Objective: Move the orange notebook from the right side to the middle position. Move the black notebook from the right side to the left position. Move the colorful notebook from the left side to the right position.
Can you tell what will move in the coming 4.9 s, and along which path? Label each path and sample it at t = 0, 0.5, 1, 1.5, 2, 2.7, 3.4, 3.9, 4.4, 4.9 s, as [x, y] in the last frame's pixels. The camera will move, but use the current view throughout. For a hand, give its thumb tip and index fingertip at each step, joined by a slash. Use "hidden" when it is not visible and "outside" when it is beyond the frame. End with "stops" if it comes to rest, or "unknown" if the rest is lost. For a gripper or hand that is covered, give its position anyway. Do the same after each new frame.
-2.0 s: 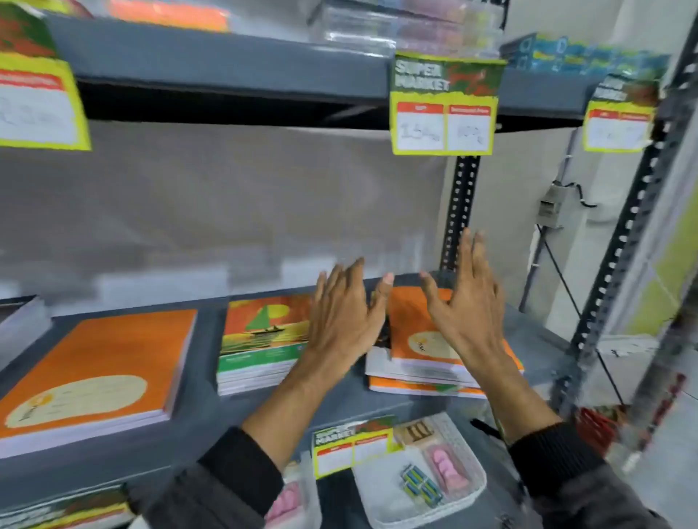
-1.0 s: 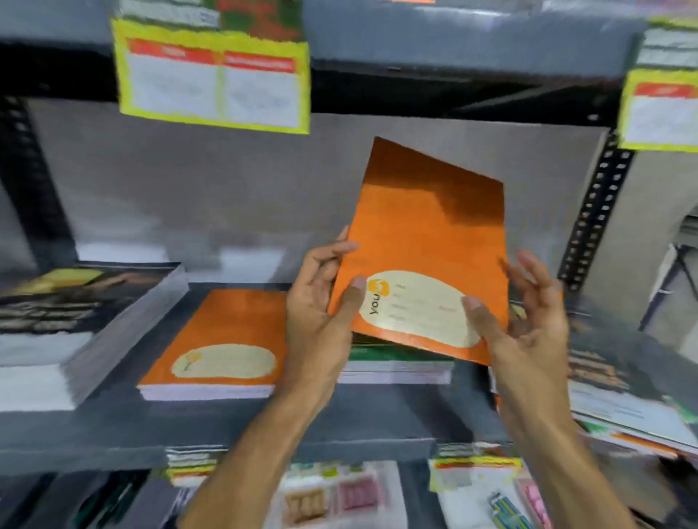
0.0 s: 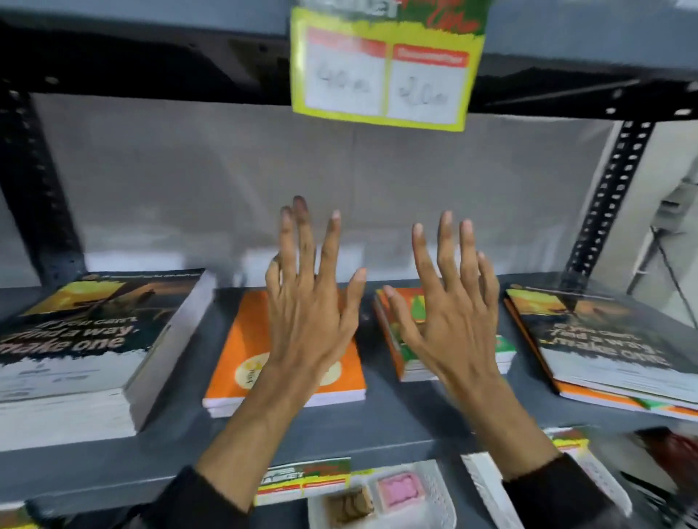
black notebook with quote: [600, 340] [600, 340] [603, 335] [426, 257] [151, 288] [127, 308] stops
colorful sailboat notebook: hidden hidden hidden [551, 331] [551, 331] [551, 331] [551, 331] [592, 348] [436, 297] [413, 320]
left hand: [357, 266]/[329, 214] [596, 308]/[544, 271] [589, 338]/[575, 283] [346, 263]/[329, 196] outside [133, 254]/[90, 184] [614, 307]/[551, 260] [622, 361]/[591, 300] [439, 314]/[416, 255] [542, 306]/[507, 254]
right hand: [395, 284]/[426, 227] [638, 306]/outside [648, 354]/[684, 323] [497, 288]/[534, 240] [156, 292]/[159, 248] [176, 249]/[204, 179] [644, 295]/outside [658, 354]/[696, 334] [485, 317]/[514, 276] [558, 312]/[603, 282]

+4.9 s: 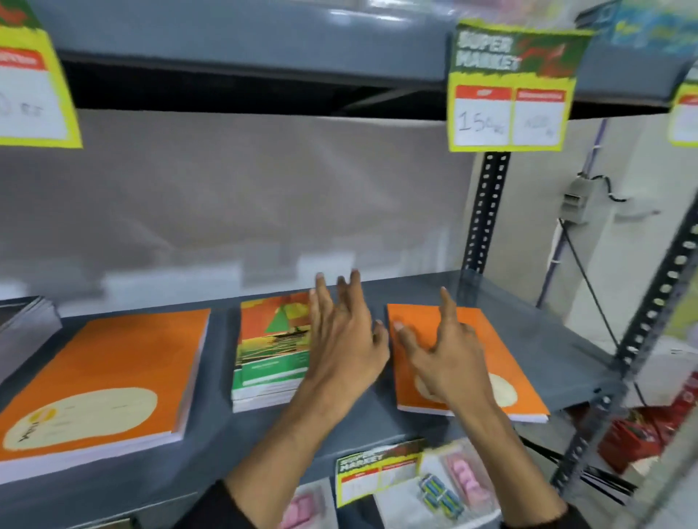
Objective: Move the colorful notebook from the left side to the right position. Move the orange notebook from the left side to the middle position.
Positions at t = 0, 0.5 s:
orange notebook with oval label: [464, 358] [468, 338]
left hand: [381, 316]/[348, 264] [432, 334]/[438, 295]
right hand: [399, 321]/[448, 285] [484, 361]/[529, 342]

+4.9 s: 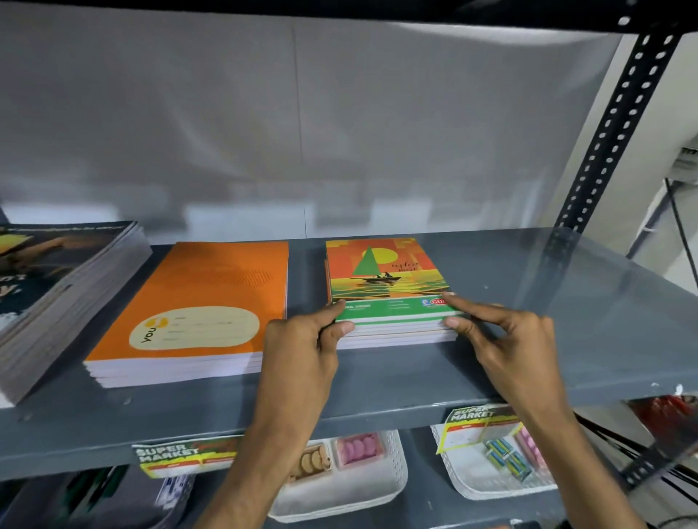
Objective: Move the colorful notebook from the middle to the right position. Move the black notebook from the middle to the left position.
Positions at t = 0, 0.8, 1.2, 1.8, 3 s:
left hand: [346, 318]/[343, 297] [336, 320]/[345, 303] [8, 278]/[38, 229] outside outside
right hand: [448, 322]/[447, 299] [447, 332]/[452, 293] [159, 288]/[189, 216] outside outside

